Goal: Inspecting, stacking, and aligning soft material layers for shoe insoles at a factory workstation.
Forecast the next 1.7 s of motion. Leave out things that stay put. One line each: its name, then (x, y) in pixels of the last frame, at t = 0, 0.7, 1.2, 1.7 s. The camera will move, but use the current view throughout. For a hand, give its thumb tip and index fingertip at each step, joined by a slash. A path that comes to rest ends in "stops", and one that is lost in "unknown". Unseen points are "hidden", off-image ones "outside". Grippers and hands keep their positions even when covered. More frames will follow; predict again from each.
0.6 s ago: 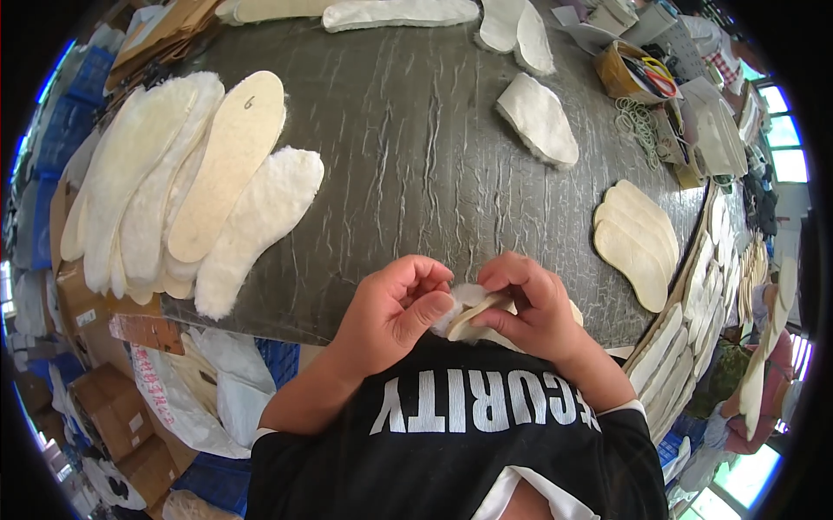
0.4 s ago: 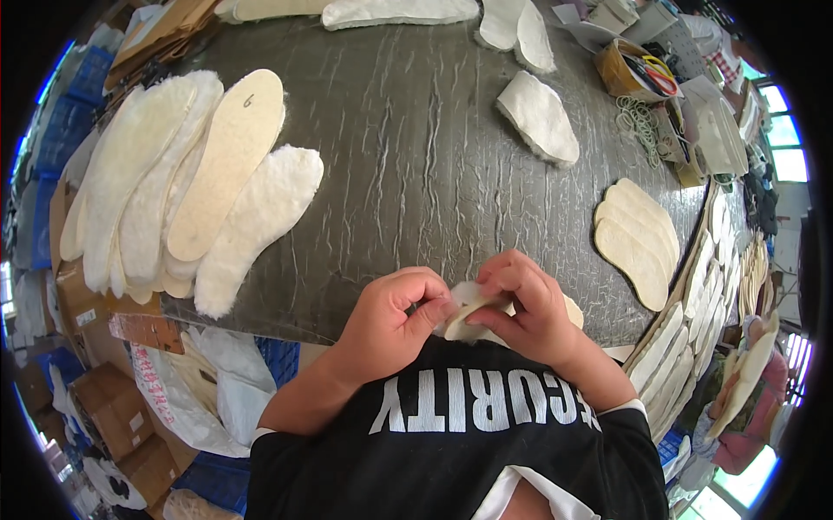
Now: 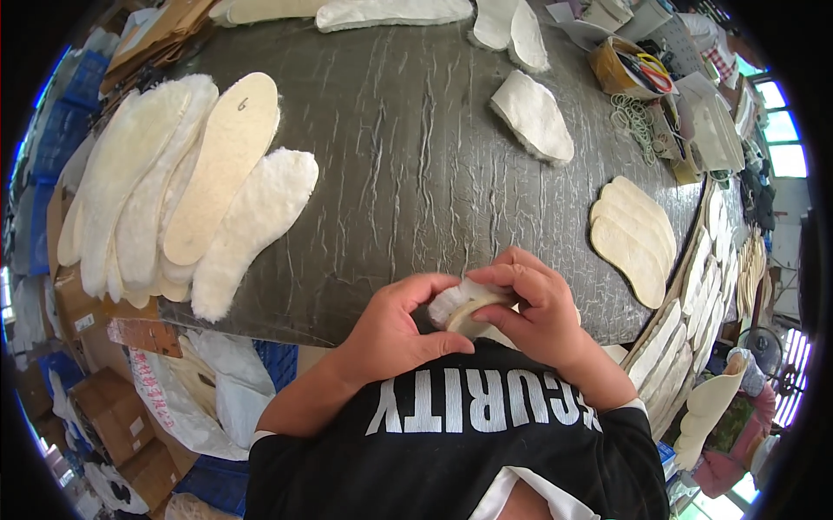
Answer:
beige insole with white fleece layer: (472, 309) (481, 306) (459, 292) (444, 288)
left hand: (473, 332)/(458, 310) (470, 322)/(449, 311) (401, 263)/(384, 242) (428, 311)/(431, 236)
right hand: (475, 322)/(471, 278) (478, 322)/(486, 301) (474, 311)/(484, 244) (441, 349)/(444, 271)

